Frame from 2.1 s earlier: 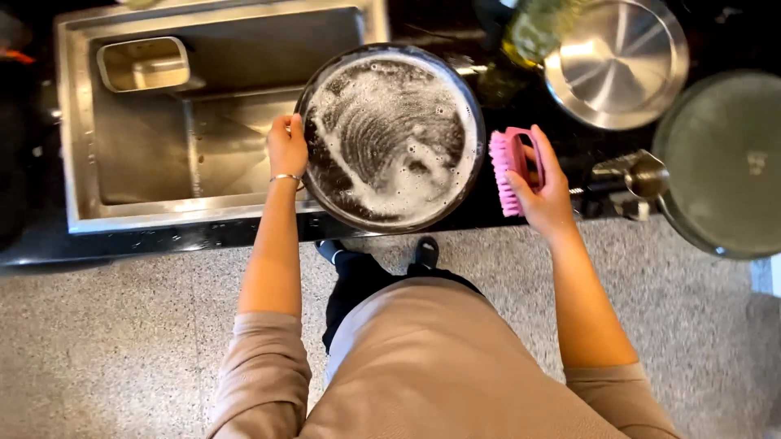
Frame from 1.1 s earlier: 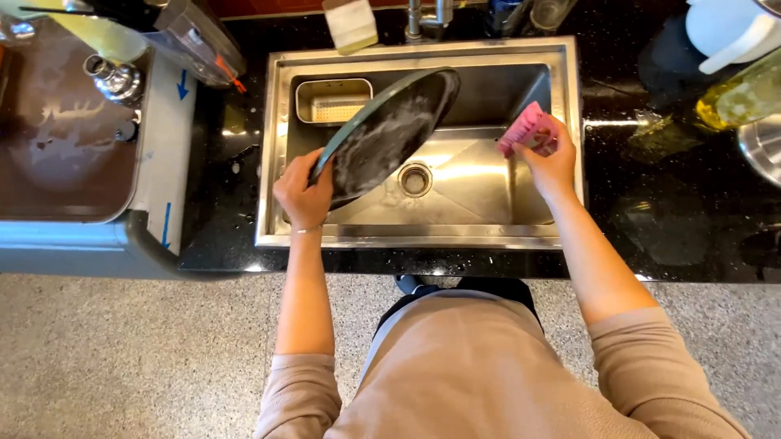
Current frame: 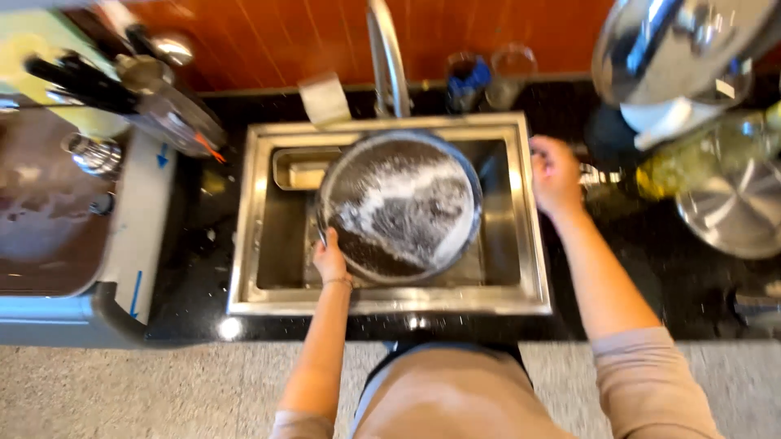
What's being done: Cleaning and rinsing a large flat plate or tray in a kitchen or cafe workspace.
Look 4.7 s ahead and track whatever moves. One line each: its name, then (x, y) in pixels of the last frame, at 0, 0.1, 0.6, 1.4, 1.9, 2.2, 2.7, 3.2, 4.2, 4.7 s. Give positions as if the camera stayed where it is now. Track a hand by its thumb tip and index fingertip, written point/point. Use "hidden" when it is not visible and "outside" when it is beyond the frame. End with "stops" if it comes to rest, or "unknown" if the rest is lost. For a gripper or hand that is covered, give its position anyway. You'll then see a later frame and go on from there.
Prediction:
large round dark tray: (400, 206) (400, 206) (377, 211) (308, 203) (399, 187) (436, 200) (417, 200) (336, 199) (441, 194) (392, 164)
left hand: (331, 229)/(338, 235) (332, 229)/(337, 233) (306, 234)/(313, 235) (244, 246)/(257, 260) (337, 192)/(306, 181) (437, 120)/(434, 108) (341, 178)/(340, 184) (262, 232)/(264, 228) (380, 258)/(379, 245) (316, 205)/(307, 191)
right hand: (535, 156)/(533, 142) (482, 144)/(478, 129) (397, 110)/(402, 97) (376, 157)/(375, 165) (470, 163)/(467, 168) (499, 182)/(502, 182) (496, 189)/(494, 209) (424, 192)/(416, 198) (503, 157)/(488, 151) (476, 190)/(475, 176)

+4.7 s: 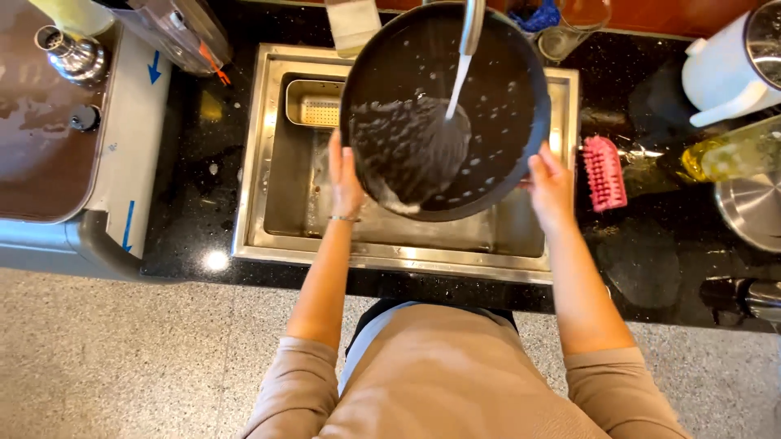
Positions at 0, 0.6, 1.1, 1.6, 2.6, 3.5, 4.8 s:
large round dark tray: (444, 111) (331, 160) (416, 183) (489, 162) (439, 135) (323, 156) (502, 134)
left hand: (350, 148)/(338, 129) (247, 192)/(237, 175) (316, 195)/(327, 190) (437, 117)/(409, 92) (362, 181)/(369, 176) (248, 208)/(263, 198) (424, 69)/(426, 110)
right hand: (535, 156)/(534, 138) (394, 120)/(404, 102) (483, 127)/(479, 125) (576, 135)/(570, 122) (535, 158)/(534, 138) (400, 117)/(403, 133) (581, 154)/(592, 129)

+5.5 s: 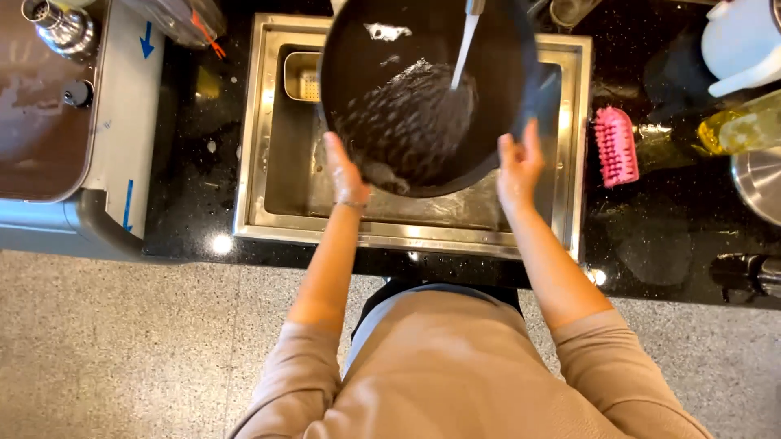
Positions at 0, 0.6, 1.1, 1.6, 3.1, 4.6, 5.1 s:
large round dark tray: (427, 85) (350, 146) (431, 153) (526, 110) (444, 149) (370, 114) (367, 159)
left hand: (328, 136)/(332, 133) (256, 181)/(270, 181) (337, 172)/(360, 171) (417, 120)/(421, 129) (358, 188)/(356, 192) (279, 113)/(269, 96) (276, 182)/(271, 171)
right hand: (512, 135)/(539, 115) (409, 95)/(422, 82) (498, 80)/(482, 78) (617, 92)/(622, 62) (518, 83)/(509, 72) (464, 110)/(462, 100) (405, 82)/(416, 91)

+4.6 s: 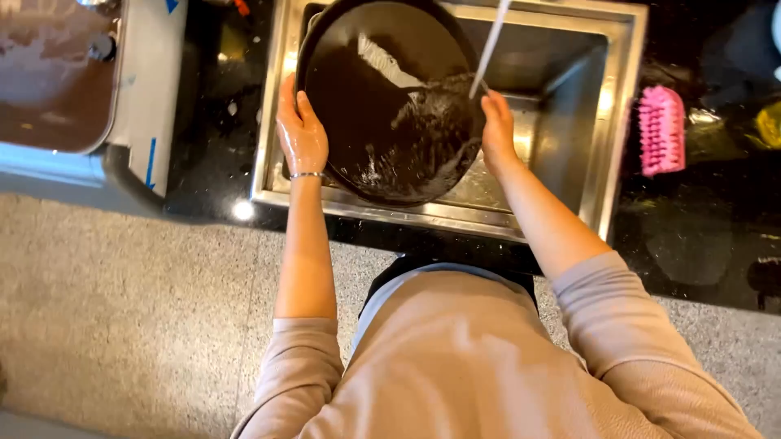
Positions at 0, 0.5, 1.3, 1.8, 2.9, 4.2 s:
large round dark tray: (392, 98) (385, 145) (574, 100) (560, 77) (319, 76) (514, 65)
left hand: (301, 91)/(292, 73) (295, 162)/(290, 152) (477, 63)/(455, 78) (539, 57)/(509, 18) (249, 145)/(267, 143) (424, 118)/(428, 119)
right hand: (488, 99)/(486, 88) (429, 67)/(439, 78) (675, 98)/(702, 52) (673, 84)/(698, 55) (416, 36)/(396, 42) (629, 73)/(638, 41)

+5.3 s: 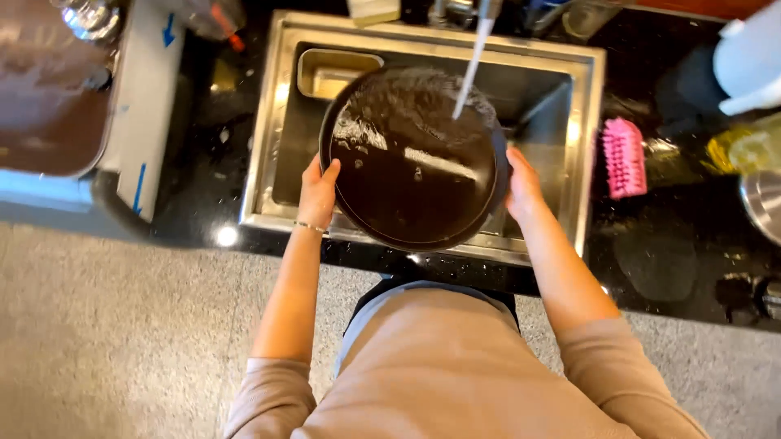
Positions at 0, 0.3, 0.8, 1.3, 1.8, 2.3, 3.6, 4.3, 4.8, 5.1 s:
large round dark tray: (414, 159) (338, 124) (355, 116) (510, 164) (558, 128) (427, 109) (571, 125) (384, 117) (344, 143) (398, 167)
left hand: (340, 161)/(341, 149) (274, 177)/(268, 162) (284, 166)/(288, 160) (412, 176)/(417, 177) (441, 128)/(445, 134) (327, 121)/(334, 137) (467, 130)/(457, 145) (303, 129)/(316, 160) (254, 164)/(279, 174) (306, 174)/(323, 184)
right hand: (510, 151)/(499, 149) (427, 88)/(415, 105) (453, 101)/(435, 99) (619, 159)/(613, 132) (654, 175)/(676, 141) (510, 159)/(517, 140) (677, 182)/(669, 154) (483, 163)/(480, 168) (419, 83)/(416, 101) (485, 122)/(487, 123)

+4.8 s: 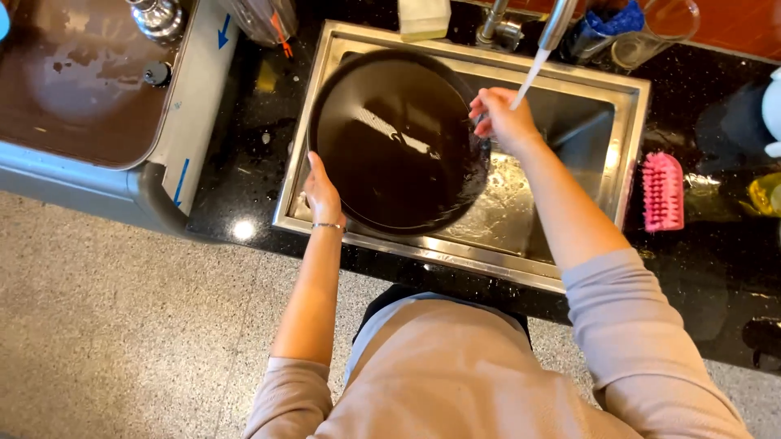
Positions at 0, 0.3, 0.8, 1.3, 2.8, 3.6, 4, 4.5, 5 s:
large round dark tray: (400, 140) (446, 169) (535, 165) (480, 122) (465, 157) (482, 191) (484, 181) (519, 142) (290, 222)
left hand: (310, 152)/(330, 165) (355, 167)/(368, 179) (427, 166)/(437, 185) (387, 110)/(391, 141) (409, 166)/(390, 142) (391, 213)/(380, 181) (373, 248)/(374, 224) (395, 285)/(393, 267) (266, 311)/(266, 295)
right hand: (483, 87)/(476, 105) (546, 132)/(546, 133) (637, 174)/(645, 153) (557, 163)/(569, 145) (523, 159)/(528, 140) (535, 198)/(537, 181) (547, 187)/(548, 169) (588, 187)/(604, 175) (382, 276)/(375, 251)

